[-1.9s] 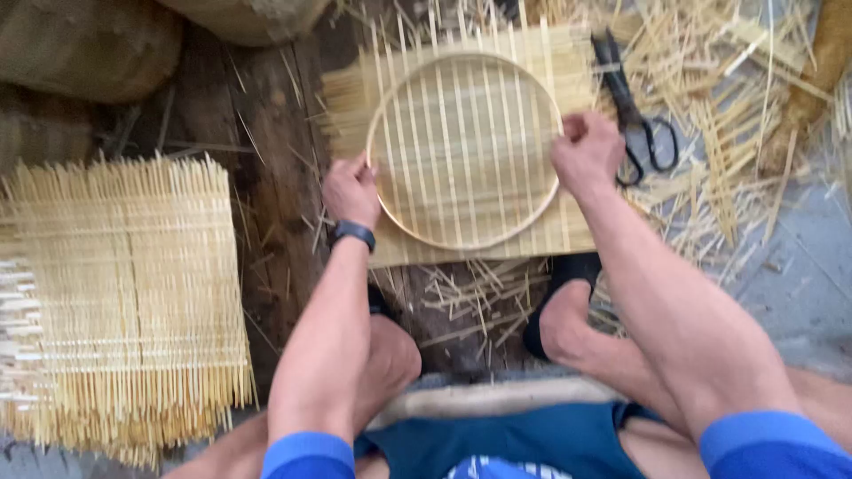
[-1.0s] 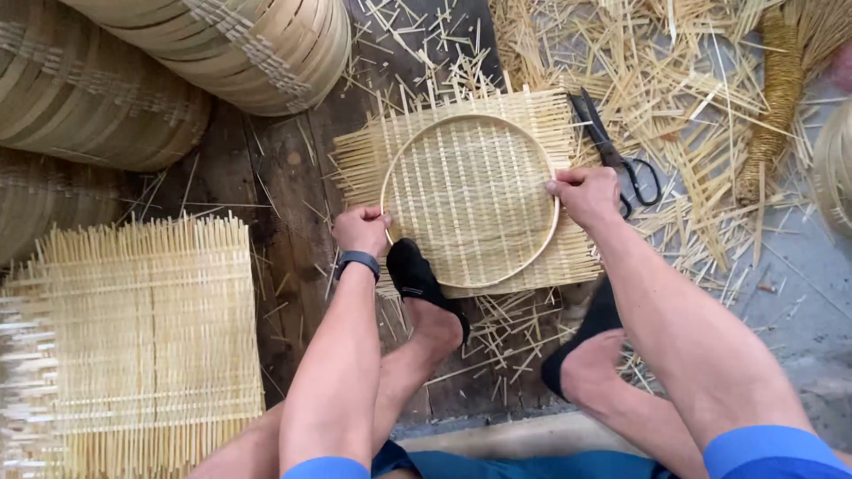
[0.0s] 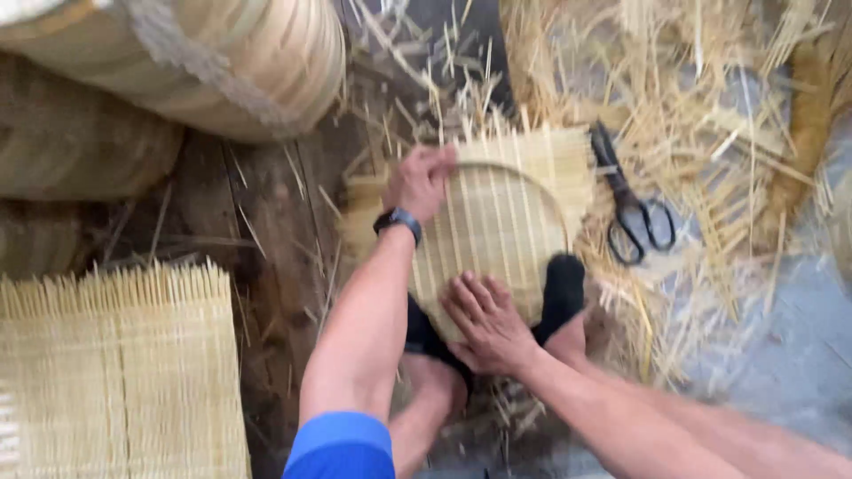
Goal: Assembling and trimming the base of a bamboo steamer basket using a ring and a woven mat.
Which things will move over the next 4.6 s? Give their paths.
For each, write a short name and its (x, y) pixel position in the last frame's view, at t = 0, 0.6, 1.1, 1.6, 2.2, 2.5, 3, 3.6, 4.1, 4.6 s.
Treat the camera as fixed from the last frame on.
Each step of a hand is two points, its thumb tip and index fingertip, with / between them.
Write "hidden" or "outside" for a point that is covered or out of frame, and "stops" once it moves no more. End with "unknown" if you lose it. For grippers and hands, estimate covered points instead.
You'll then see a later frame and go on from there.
woven bamboo mat: (482, 242) (482, 261) (475, 262) (483, 261) (476, 254) (476, 250) (483, 238) (484, 238) (484, 257) (485, 253)
round dark wooden mold: hidden hidden hidden hidden hidden hidden (480, 242) (479, 240) (486, 262) (476, 259)
black scissors: (623, 196) (623, 196) (623, 196) (623, 196) (623, 196) (623, 196) (623, 196) (623, 196) (623, 196) (648, 285)
left hand: (454, 154)/(453, 146) (455, 166)/(436, 190) (439, 173)/(436, 183) (388, 207)/(394, 226) (354, 233)/(353, 244) (382, 238)/(380, 242) (371, 226)/(395, 230) (474, 265)/(412, 248) (472, 284)/(434, 238) (517, 274)/(479, 222)
right hand: (454, 346)/(445, 297) (490, 176)/(485, 174) (454, 140)/(446, 135) (392, 195)/(415, 188) (623, 277)/(629, 260) (547, 243)/(551, 244) (601, 220)/(593, 234) (485, 245)/(459, 202) (575, 216)/(587, 199) (647, 292)/(643, 280)

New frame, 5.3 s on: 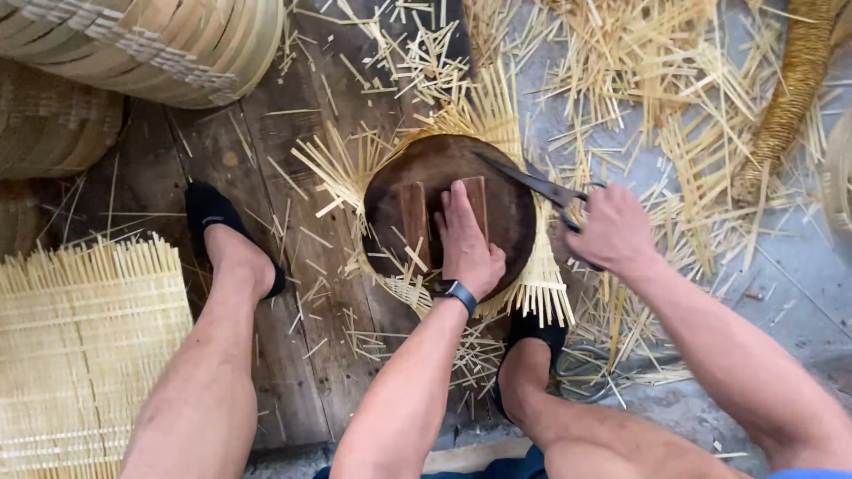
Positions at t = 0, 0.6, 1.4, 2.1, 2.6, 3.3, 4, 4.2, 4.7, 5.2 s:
bamboo ring: (450, 220) (444, 226) (453, 235) (455, 237) (450, 231) (446, 234) (444, 232) (448, 231) (446, 232) (445, 237)
woven bamboo mat: (450, 216) (445, 226) (451, 234) (454, 235) (448, 229) (447, 232) (446, 225) (451, 225) stops
round dark wooden mold: (450, 220) (443, 226) (450, 235) (451, 237) (444, 231) stops
black scissors: (556, 194) (559, 166) (513, 158) (544, 166) (549, 164) (510, 154) (543, 158) (504, 152) (500, 151) (517, 162)
left hand: (490, 244)/(454, 181) (469, 264)/(458, 191) (470, 271)/(481, 212) (450, 277)/(483, 251) (491, 225)/(403, 208) (499, 243)/(429, 200) (474, 275)/(452, 205) (474, 274)/(460, 206) (459, 277)/(472, 224) (448, 287)/(474, 251)
right hand: (562, 220)/(601, 208) (570, 163)/(596, 163) (558, 174)/(566, 154) (583, 165)/(601, 173) (578, 176)/(606, 184) (545, 159)/(558, 138) (582, 167)/(594, 158) (543, 166)/(552, 138) (540, 164)/(549, 137) (544, 160)/(558, 145)

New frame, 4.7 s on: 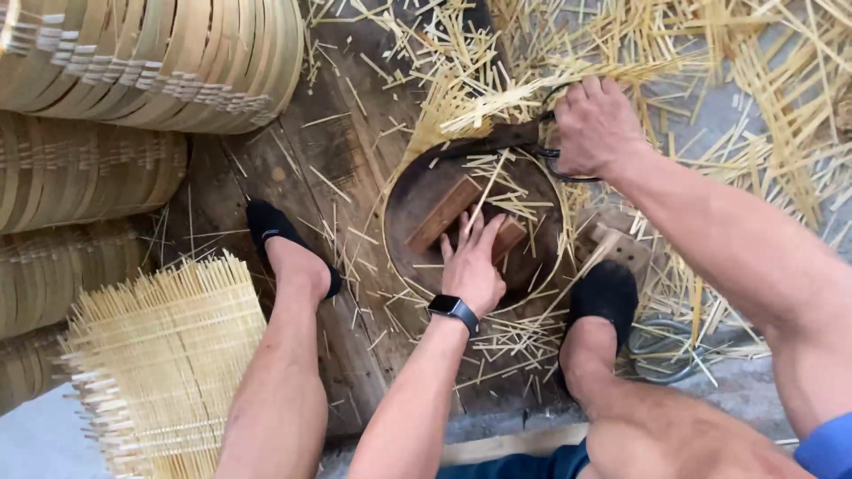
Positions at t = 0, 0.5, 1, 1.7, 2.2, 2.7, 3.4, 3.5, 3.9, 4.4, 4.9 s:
bamboo ring: (475, 226) (477, 231) (478, 236) (474, 240) (471, 244) (468, 245) (477, 261) (474, 260) (477, 249) (472, 228) (476, 208)
round dark wooden mold: (474, 226) (475, 231) (477, 236) (473, 240) (471, 244) (468, 248) (476, 264) (473, 263) (476, 251) (471, 230) (475, 209)
black scissors: (519, 136) (540, 145) (558, 160) (622, 66) (676, 71) stops
left hand: (491, 271)/(499, 215) (482, 282)/(506, 242) (471, 288)/(501, 267) (478, 310)/(492, 281) (450, 154)/(425, 119) (473, 154)/(459, 159) (481, 168)/(469, 175) (417, 175)/(410, 193) (400, 224)/(391, 222) (398, 258)/(397, 266) (476, 290)/(471, 294)
right hand: (573, 141)/(580, 109) (576, 135)/(590, 116) (584, 151)/(607, 132) (626, 72)/(662, 61) (584, 189)/(593, 170) (545, 209)/(553, 212) (545, 221)/(555, 218) (547, 235)/(562, 224) (558, 240)/(569, 241) (558, 220)/(569, 224) (567, 212)/(576, 215)

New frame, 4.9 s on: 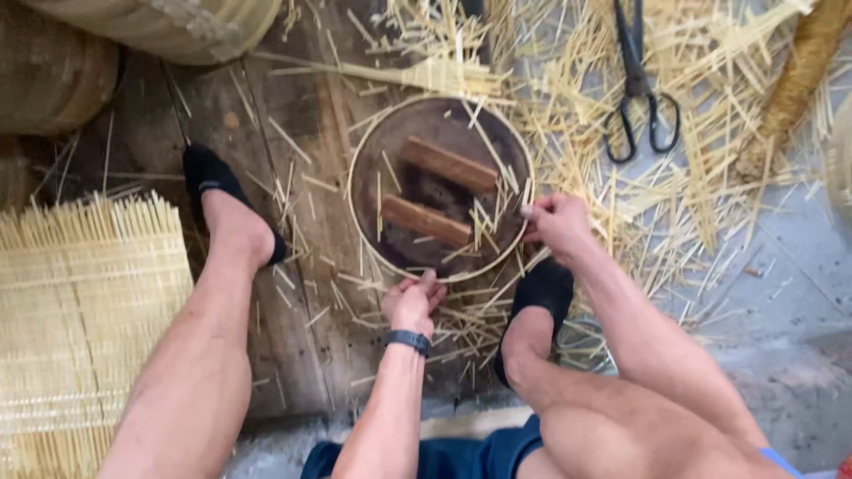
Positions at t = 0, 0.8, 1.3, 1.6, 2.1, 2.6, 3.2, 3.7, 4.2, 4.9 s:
bamboo ring: (442, 188) (447, 116) (403, 123) (298, 86) (439, 184) (447, 141) (189, 34) outside hidden hidden
woven bamboo mat: hidden (441, 104) (405, 123) (299, 86) (438, 185) (448, 141) hidden hidden hidden hidden
round dark wooden mold: (441, 189) (458, 142) (536, 223) (477, 175) (462, 174) (442, 173) stops
woven bamboo mat: (77, 326) (77, 326) (77, 326) (77, 326) (77, 326) (77, 326) (77, 326) (77, 326) (60, 336) (39, 316)
left hand: (430, 269)/(423, 273) (397, 188)/(375, 145) (325, 97)/(331, 80) (153, 37)/(193, 70) (356, 109)/(362, 119) (448, 251)/(466, 218) unknown
right hand: (523, 203)/(529, 208) (426, 191)/(443, 160) (557, 219)/(547, 186) (515, 227)/(503, 214) (522, 278)/(512, 259) (519, 264)/(513, 257) (521, 268)/(513, 263) (522, 266)/(514, 260) (521, 261)/(512, 255) (523, 258)/(513, 252)

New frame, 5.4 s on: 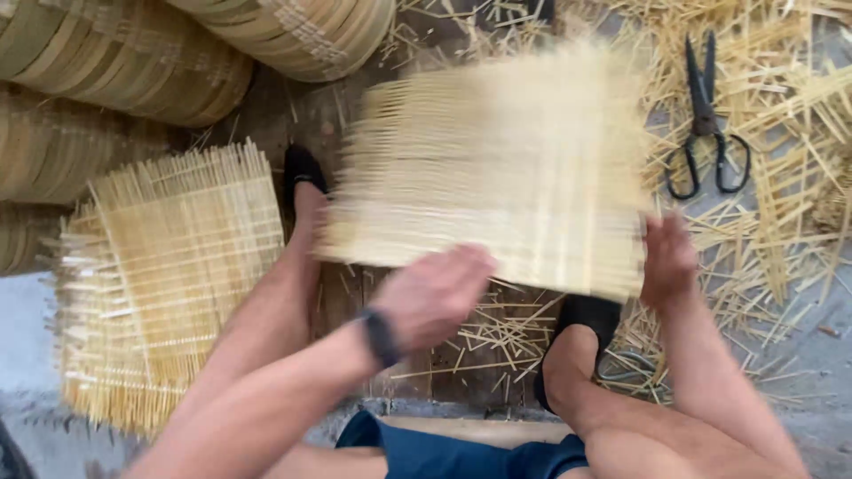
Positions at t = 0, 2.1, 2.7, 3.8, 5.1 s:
woven bamboo mat: (493, 176) (494, 183) (490, 182) (524, 184) (507, 197)
left hand: (466, 279)/(480, 256) (415, 200)/(407, 189) (416, 200)/(405, 188) (434, 160)/(364, 127) (531, 146)/(540, 137)

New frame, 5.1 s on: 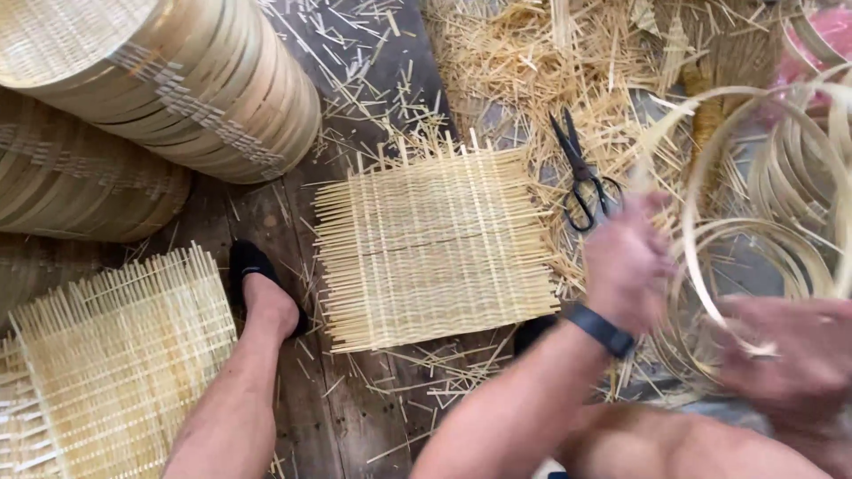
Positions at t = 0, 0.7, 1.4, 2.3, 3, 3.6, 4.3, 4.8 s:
woven bamboo mat: (434, 246) (434, 246) (434, 246) (434, 246) (434, 246) (434, 246) (434, 246) (429, 225)
bamboo ring: (739, 200) (536, 179) (521, 256) (440, 224) (436, 240) (440, 238) (442, 246) (450, 236)
bamboo ring: (785, 220) (777, 315) stops
left hand: (438, 197)/(445, 191) (382, 208)/(410, 204) (385, 229)/(396, 263) (317, 215)/(330, 230) (361, 267)/(351, 260) (365, 266)/(359, 264) (369, 274)/(363, 276) (415, 178)/(408, 176)
right hand: (780, 296)/(798, 297) (661, 181)/(685, 95) (546, 113)/(559, 148) (543, 175)/(523, 157) (508, 227)/(513, 218) (512, 228)/(523, 221) (519, 232)/(525, 228) (441, 333)/(426, 279)

